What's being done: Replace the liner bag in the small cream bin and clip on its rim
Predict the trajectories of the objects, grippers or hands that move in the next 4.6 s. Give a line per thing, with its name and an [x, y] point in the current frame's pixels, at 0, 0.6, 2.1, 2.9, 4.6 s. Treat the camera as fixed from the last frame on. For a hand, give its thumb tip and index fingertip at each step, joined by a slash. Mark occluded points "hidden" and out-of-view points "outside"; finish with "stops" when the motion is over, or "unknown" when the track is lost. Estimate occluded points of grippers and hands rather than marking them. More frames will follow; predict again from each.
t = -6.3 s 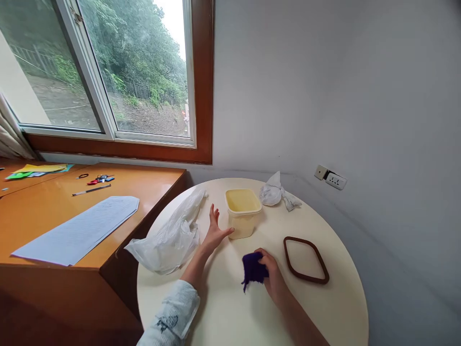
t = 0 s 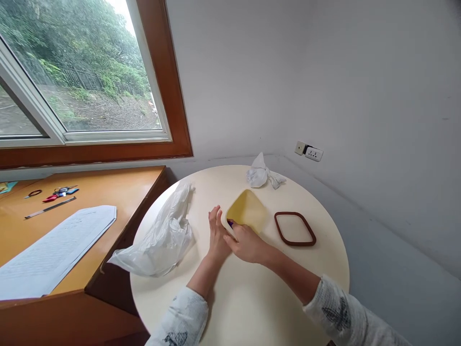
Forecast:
small cream plastic bin: [246, 213] [250, 221] [240, 210] [244, 214] [232, 199]
purple cloth: [231, 224] [241, 220] [232, 223] [241, 212] [202, 199]
left hand: [236, 228]/[223, 211] [244, 235]/[233, 212] [236, 226]/[219, 208] [241, 231]/[229, 208] [234, 224]/[210, 203]
right hand: [228, 235]/[224, 227] [238, 241]/[231, 236] [234, 231]/[231, 227] [242, 231]/[238, 227] [205, 207]/[201, 193]

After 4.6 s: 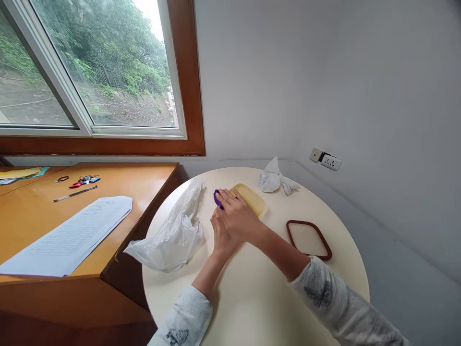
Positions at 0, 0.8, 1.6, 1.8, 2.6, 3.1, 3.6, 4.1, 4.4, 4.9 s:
small cream plastic bin: [247, 202] [243, 210] [236, 206] [248, 206] [284, 194] stops
purple cloth: [218, 199] [262, 211] [312, 235] [320, 240] [298, 244] [291, 249] [266, 241] [237, 223] [229, 234] [243, 262]
brown square bin rim: [309, 240] [309, 240] [309, 240] [309, 240] [309, 240] [290, 238] [256, 248] [252, 244] [251, 246] [245, 238]
left hand: [247, 227]/[224, 204] [250, 231]/[222, 205] [246, 223]/[215, 203] [256, 223]/[226, 201] [280, 211]/[268, 185] [258, 215]/[261, 221] [242, 227]/[246, 225] [231, 221]/[240, 223] [223, 219]/[237, 223] [232, 226]/[231, 223]
right hand: [221, 208]/[217, 193] [272, 215]/[266, 217] [325, 227]/[312, 224] [324, 233]/[317, 236] [297, 244]/[298, 241] [285, 250]/[286, 249] [265, 229]/[261, 230] [241, 224]/[236, 218] [232, 235]/[224, 233] [247, 256]/[243, 263]

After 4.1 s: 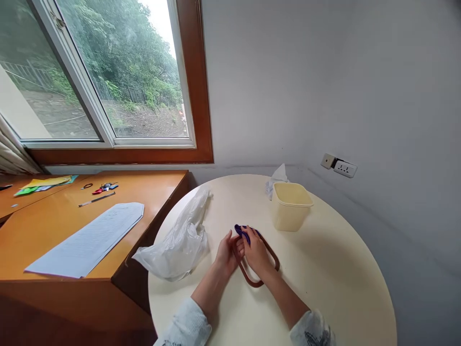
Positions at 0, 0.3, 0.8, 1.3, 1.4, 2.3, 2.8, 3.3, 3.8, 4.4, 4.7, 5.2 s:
purple cloth: [242, 234] [232, 245] [246, 277] [281, 236] [278, 230] [258, 243] [249, 259] [252, 269] [314, 252] [259, 230] [265, 237] [269, 239]
brown square bin rim: [257, 257] [256, 258] [249, 250] [251, 258] [253, 262] [237, 240] [235, 236] [238, 236] [246, 241] [255, 253] [253, 249] [259, 262]
left hand: [235, 231]/[245, 233] [227, 229]/[242, 234] [237, 237]/[235, 233] [236, 235]/[230, 239] [238, 233]/[233, 241] [220, 226]/[217, 231] [217, 225]/[217, 227] [221, 226]/[220, 229] [227, 227]/[231, 224] [239, 231]/[244, 226] [236, 230]/[242, 223] [239, 227]/[248, 233]
right hand: [245, 235]/[241, 228] [235, 247]/[228, 244] [250, 270]/[246, 278] [285, 231]/[280, 230] [282, 229]/[278, 225] [263, 249]/[255, 234] [253, 266]/[245, 249] [257, 258]/[249, 256] [316, 239]/[310, 238] [260, 228]/[253, 227] [264, 236]/[261, 229] [271, 239]/[263, 235]

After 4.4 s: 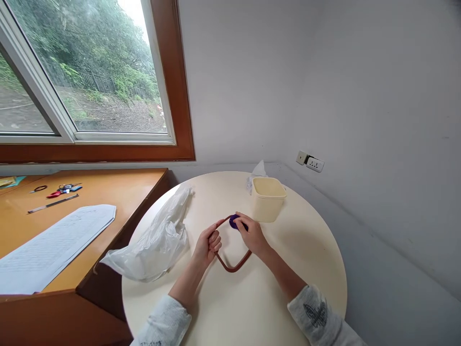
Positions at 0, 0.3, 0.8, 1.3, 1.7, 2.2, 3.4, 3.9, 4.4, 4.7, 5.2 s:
purple cloth: [236, 222] [243, 229] [246, 230] [243, 240] [229, 254] [282, 248] [312, 244] stops
brown square bin rim: [233, 244] [231, 240] [236, 252] [222, 236] [221, 231] [227, 234] [240, 258] [262, 250] [282, 245] stops
left hand: [218, 225]/[224, 220] [215, 224]/[221, 218] [218, 221]/[227, 226] [205, 221]/[204, 229] [204, 222]/[202, 230] [208, 221]/[204, 232] [229, 232]/[228, 236] [229, 232]/[233, 229] [230, 235]/[225, 239] [226, 231]/[221, 238] [201, 225]/[193, 211]
right hand: [238, 221]/[232, 220] [242, 227]/[239, 222] [248, 230]/[241, 227] [243, 233]/[240, 234] [229, 244]/[228, 253] [288, 235]/[279, 236] [265, 262]/[252, 255] [282, 265]/[274, 267] [299, 262]/[292, 260] [303, 263]/[291, 257] [291, 223]/[286, 209]

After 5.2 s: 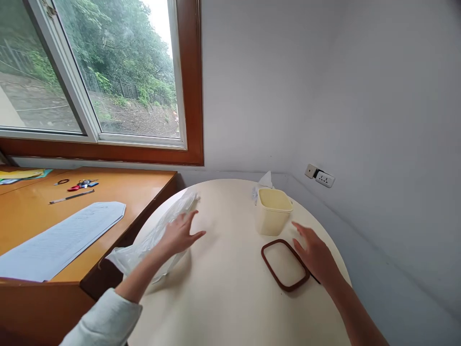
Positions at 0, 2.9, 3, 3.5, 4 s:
loose white plastic liner bag: [153, 245] [219, 190] [220, 196] [216, 217] [220, 230]
left hand: [205, 231]/[198, 216] [219, 168]/[223, 180] [194, 159]/[214, 179] [184, 209]/[186, 200] [179, 231]/[181, 217]
right hand: [296, 239]/[292, 224] [232, 200]/[233, 191] [242, 194]/[240, 198] [258, 201]/[253, 198] [261, 220]/[262, 212]

